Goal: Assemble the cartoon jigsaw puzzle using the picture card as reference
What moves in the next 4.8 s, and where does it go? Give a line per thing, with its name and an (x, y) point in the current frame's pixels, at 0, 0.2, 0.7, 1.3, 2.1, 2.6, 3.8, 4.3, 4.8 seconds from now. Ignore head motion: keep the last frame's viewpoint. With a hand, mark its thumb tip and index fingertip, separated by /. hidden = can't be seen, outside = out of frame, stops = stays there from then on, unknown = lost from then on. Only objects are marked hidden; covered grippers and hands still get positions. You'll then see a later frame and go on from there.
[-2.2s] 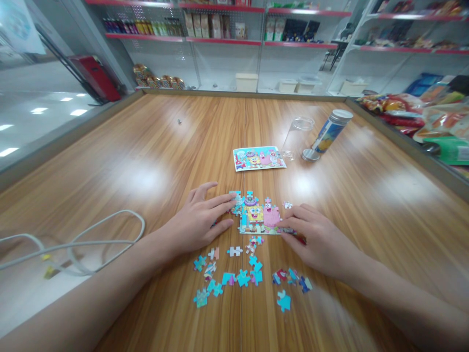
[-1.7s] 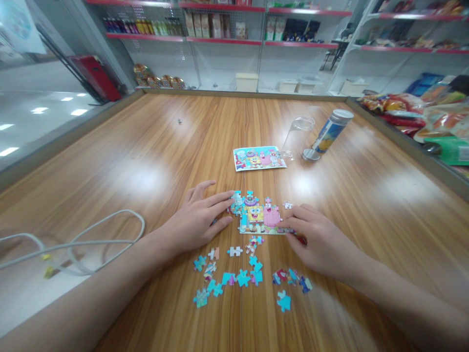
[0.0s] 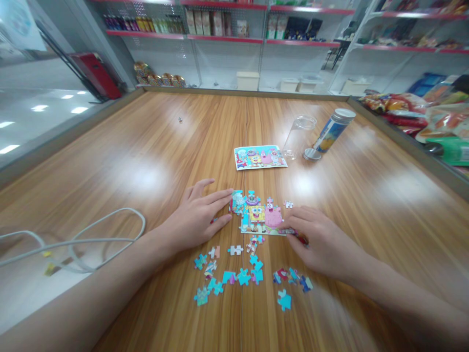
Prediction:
left hand: (230, 217)/(236, 199) (229, 218)/(236, 199) (228, 218)/(236, 199) (220, 208)/(227, 202) (219, 217)/(209, 223) (214, 232)/(209, 235) (232, 235)/(246, 217) stops
right hand: (293, 233)/(281, 235) (293, 233)/(281, 236) (292, 233)/(280, 234) (291, 230)/(287, 235) (310, 207)/(301, 206) (306, 248)/(317, 255) (294, 297)/(296, 292) (292, 295)/(295, 296) (291, 304)/(288, 304)

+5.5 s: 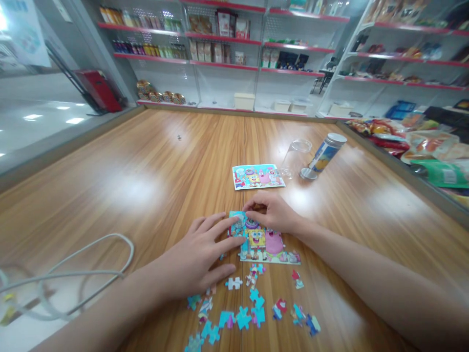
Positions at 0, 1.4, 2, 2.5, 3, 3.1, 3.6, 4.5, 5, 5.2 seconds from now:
partly assembled cartoon jigsaw puzzle: (259, 240) (259, 240) (259, 240) (259, 240) (259, 240) (259, 240) (254, 229) (254, 221) stops
left hand: (233, 267)/(246, 242) (232, 266)/(247, 240) (225, 260)/(244, 239) unknown
right hand: (249, 214)/(245, 213) (256, 203)/(254, 206) (257, 205)/(253, 205) (253, 204)/(251, 203) (255, 213)/(249, 212) (255, 216)/(248, 212) (248, 252)/(237, 226) (256, 221)/(247, 213) (258, 226)/(248, 202) (259, 223)/(249, 198)

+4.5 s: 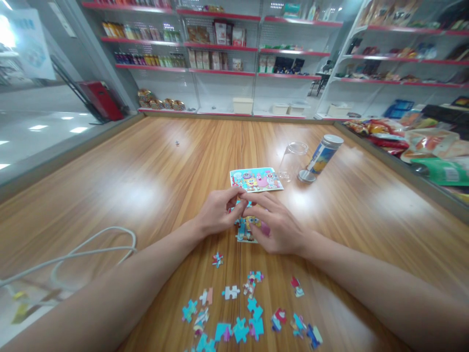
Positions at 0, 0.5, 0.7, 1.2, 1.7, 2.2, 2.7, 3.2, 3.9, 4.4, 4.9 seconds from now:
partly assembled cartoon jigsaw puzzle: (251, 226) (252, 224) (252, 225) (254, 228) (255, 226) (252, 226) (251, 222) (252, 223) (256, 221) (256, 221) (260, 221)
white and pale pink puzzle piece: (231, 292) (231, 292) (231, 292) (231, 292) (231, 292) (231, 292) (231, 292) (231, 292) (229, 293) (229, 278) (236, 274)
left hand: (245, 203)/(247, 200) (242, 211)/(246, 217) (251, 209)/(244, 222) (251, 223)/(249, 223) (262, 224)/(265, 202) (250, 214)/(261, 199) (218, 187)/(235, 192) (225, 190)/(223, 199) (243, 196)/(232, 212) (245, 195)/(234, 212) (259, 219)/(267, 216)
right hand: (253, 226)/(243, 218) (254, 232)/(243, 207) (256, 228)/(243, 203) (263, 214)/(249, 193) (269, 205)/(258, 198) (254, 219)/(257, 228) (248, 225)/(246, 211) (250, 228)/(244, 216) (238, 294)/(234, 286) (235, 281)/(237, 274) (238, 284)/(242, 271)

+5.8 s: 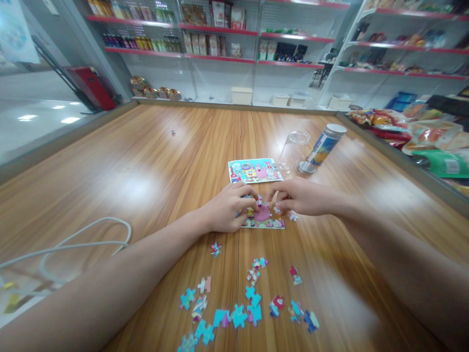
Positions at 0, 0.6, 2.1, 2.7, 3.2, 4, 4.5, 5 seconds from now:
left hand: (245, 212)/(259, 213) (259, 221)/(273, 208) (259, 222)/(272, 217) stops
right hand: (281, 209)/(278, 209) (270, 213)/(273, 211) stops

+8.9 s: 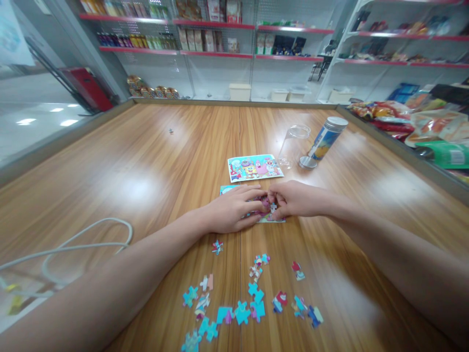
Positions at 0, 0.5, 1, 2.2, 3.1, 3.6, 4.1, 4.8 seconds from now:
partly assembled cartoon jigsaw puzzle: (259, 208) (259, 208) (259, 208) (259, 208) (251, 205) stops
left hand: (261, 219)/(269, 213) (261, 219)/(272, 212) (261, 219)/(272, 212) (261, 219)/(269, 214) (228, 177)/(235, 178) (229, 181)/(235, 182) (219, 185)/(226, 189) (220, 186)/(229, 188)
right hand: (273, 216)/(274, 208) (271, 201)/(279, 202) (278, 205)/(271, 207) (274, 203)/(268, 208) (252, 213)/(248, 196) (258, 218)/(262, 194) (282, 213)/(293, 213) (283, 216)/(292, 215)

